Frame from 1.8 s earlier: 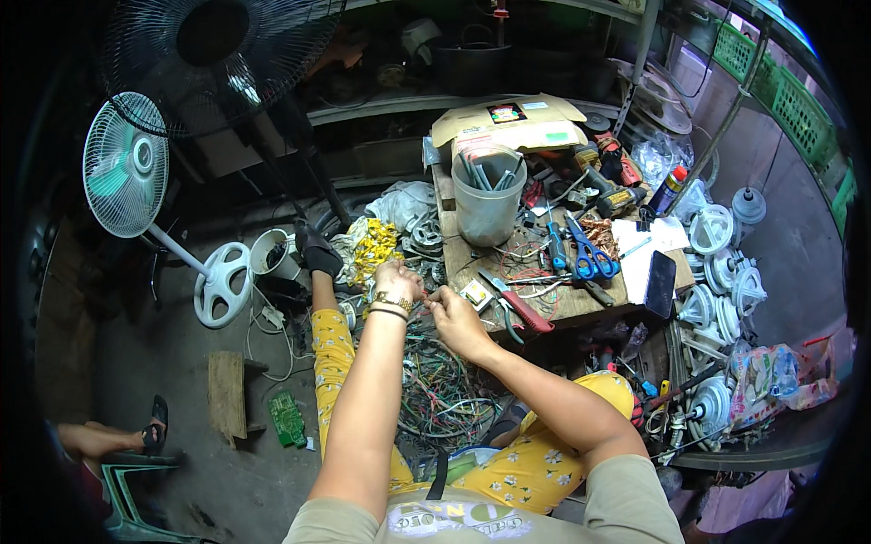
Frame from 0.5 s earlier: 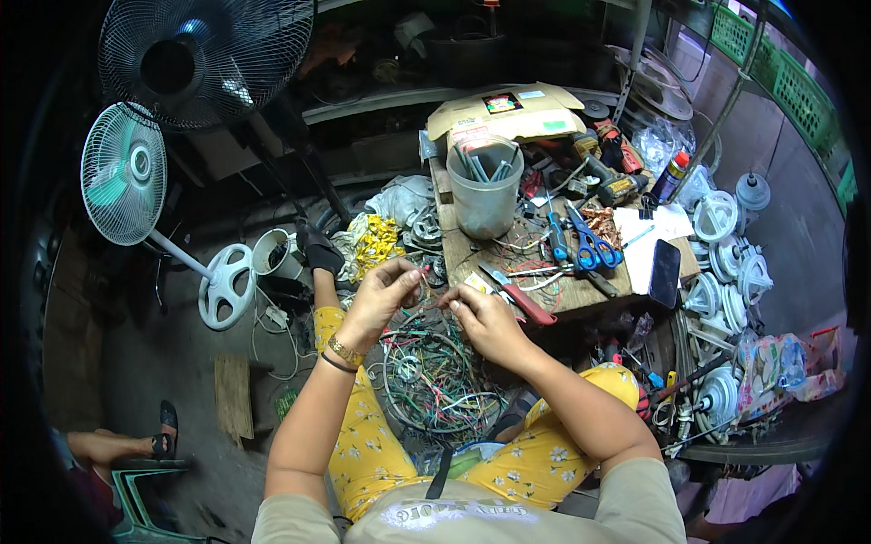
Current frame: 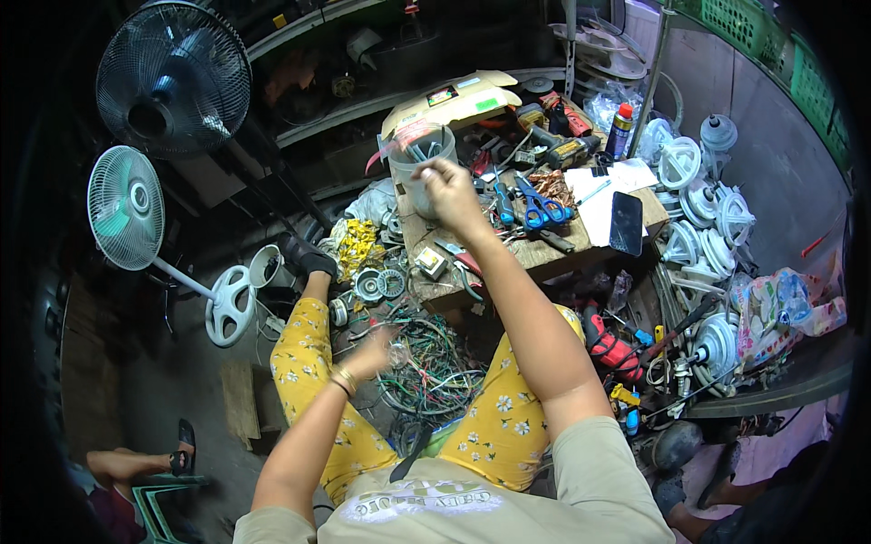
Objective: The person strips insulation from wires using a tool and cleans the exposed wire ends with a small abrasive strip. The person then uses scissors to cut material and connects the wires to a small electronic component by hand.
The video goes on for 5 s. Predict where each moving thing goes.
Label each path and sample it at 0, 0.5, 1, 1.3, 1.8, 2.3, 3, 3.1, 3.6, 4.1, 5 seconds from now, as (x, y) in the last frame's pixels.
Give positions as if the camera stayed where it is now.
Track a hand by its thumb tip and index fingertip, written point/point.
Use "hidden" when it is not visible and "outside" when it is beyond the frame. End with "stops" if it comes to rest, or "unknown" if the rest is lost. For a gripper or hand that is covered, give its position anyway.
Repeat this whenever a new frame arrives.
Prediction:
copper wire with red insulation: (419, 159) (457, 120) (481, 167) (453, 168) (396, 185) (346, 248) (354, 285) (361, 295) (372, 260) (350, 244) (358, 249)
red-handled knife: (463, 257) (463, 257) (463, 257) (463, 257) (463, 257) (463, 257) (463, 257) (463, 257) (463, 257) (486, 261) (354, 269)
left hand: (408, 355)/(396, 336) (413, 462)/(421, 445) (429, 462)/(426, 456) (442, 440)/(440, 432) (434, 362)/(434, 353) (341, 246)/(354, 240) (347, 299)/(347, 295) (350, 308)/(351, 305) (361, 280)/(369, 277) (339, 263)/(350, 262) (338, 272)/(339, 269)
right hand: (423, 173)/(414, 178) (471, 144)/(458, 146) (496, 175)/(491, 182) (466, 179)/(463, 183) (413, 205)/(411, 207) (360, 279)/(359, 280) (358, 264)/(355, 275) (373, 266)/(365, 283) (418, 232)/(422, 242) (471, 250)/(476, 236) (348, 269)/(349, 257)

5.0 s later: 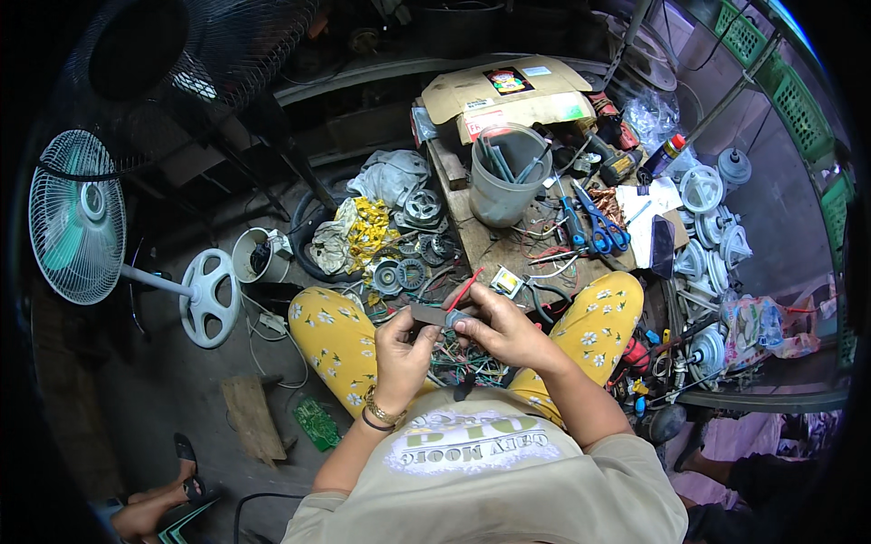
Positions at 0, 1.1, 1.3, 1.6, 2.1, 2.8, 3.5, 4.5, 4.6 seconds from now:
copper wire with red insulation: (460, 294) (453, 311) (424, 325) (421, 297) (431, 308) (440, 311) (426, 314) (396, 294) (440, 314)
red-handled knife: (460, 321) (468, 310) (536, 238) (423, 333) (420, 347) (450, 287) (516, 294) stops
left hand: (436, 323)/(438, 320) (438, 337)/(438, 338) (406, 350)/(405, 351) (407, 335)/(408, 332) (415, 339)/(416, 333) (422, 341)/(431, 344) (424, 321)/(419, 315) (407, 307)/(405, 312) (433, 332)/(431, 340)
right hand: (457, 324)/(451, 305) (466, 303)/(458, 291) (529, 224)/(523, 211) (430, 330)/(419, 308) (430, 338)/(421, 320) (466, 282)/(460, 270) (448, 312)/(438, 294) (394, 244)/(389, 252) (448, 190)/(444, 193)

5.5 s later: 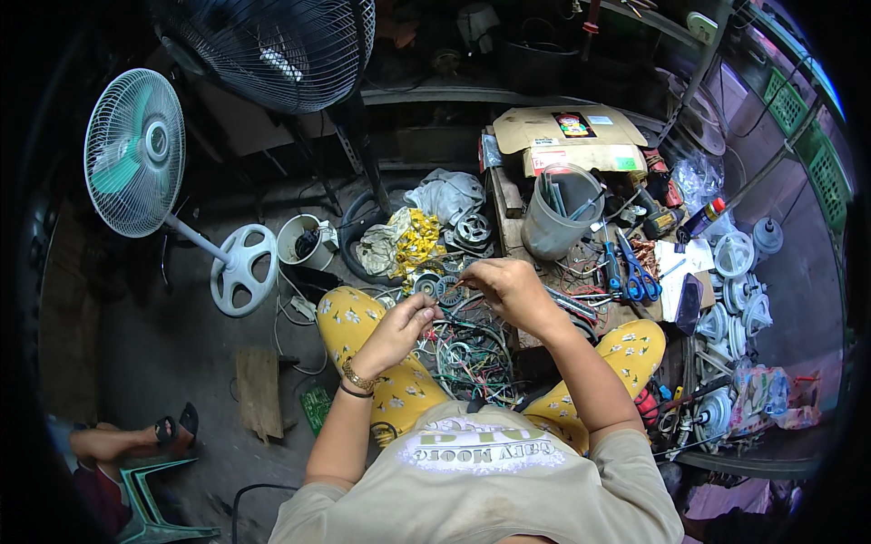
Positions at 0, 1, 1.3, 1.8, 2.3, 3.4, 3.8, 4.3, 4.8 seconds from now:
copper wire with red insulation: (448, 292) (445, 302) (455, 305) (443, 327) (477, 311) (467, 305) (469, 291) (474, 302) (475, 340)
left hand: (433, 310)/(439, 314) (439, 289)/(436, 259) (415, 291)/(428, 280) (438, 297)/(437, 275) (474, 327)/(485, 324) (459, 315)/(465, 315) (464, 297)/(446, 273) (468, 307)/(478, 297) (476, 345)/(480, 356)
right hand: (476, 284)/(470, 275) (462, 322)/(460, 313) (479, 306)/(477, 300) (460, 347)/(464, 347) (497, 292)/(497, 282) (481, 311)/(480, 304) (478, 299)/(475, 297) (475, 312)/(492, 300) (503, 347)/(482, 327)

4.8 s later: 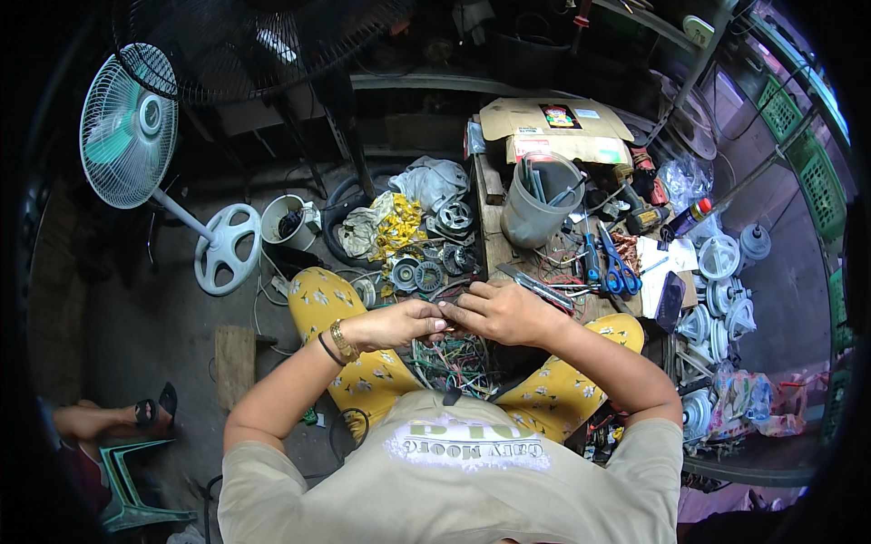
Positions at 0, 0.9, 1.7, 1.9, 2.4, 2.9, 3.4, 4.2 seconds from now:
copper wire with red insulation: (445, 320) (472, 277) (487, 315) (495, 301) (511, 322) (511, 298) (492, 310) hidden
left hand: (446, 325)/(450, 337) (466, 292)/(450, 300) (471, 297)/(473, 294) (489, 297)/(507, 275) (503, 328)/(501, 345) (487, 295)/(492, 289) (488, 323)/(476, 325) (498, 285)/(513, 237)
right hand: (473, 327)/(453, 306) (495, 299)/(496, 258) (499, 305)/(508, 340) (515, 314)/(522, 305) (540, 323)/(544, 316) (526, 302)/(516, 327) (514, 318)/(509, 304) (598, 240)/(594, 237)

